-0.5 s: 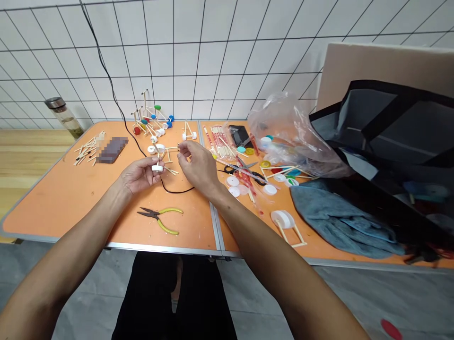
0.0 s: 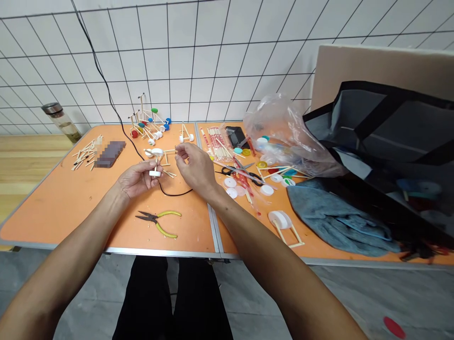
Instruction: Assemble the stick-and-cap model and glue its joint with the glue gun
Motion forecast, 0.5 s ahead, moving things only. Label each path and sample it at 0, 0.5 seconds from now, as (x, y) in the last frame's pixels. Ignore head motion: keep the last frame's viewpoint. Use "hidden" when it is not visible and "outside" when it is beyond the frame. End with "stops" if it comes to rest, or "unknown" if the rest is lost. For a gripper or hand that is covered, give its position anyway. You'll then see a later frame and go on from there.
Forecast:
thin wooden stick: (151, 154) (159, 161)

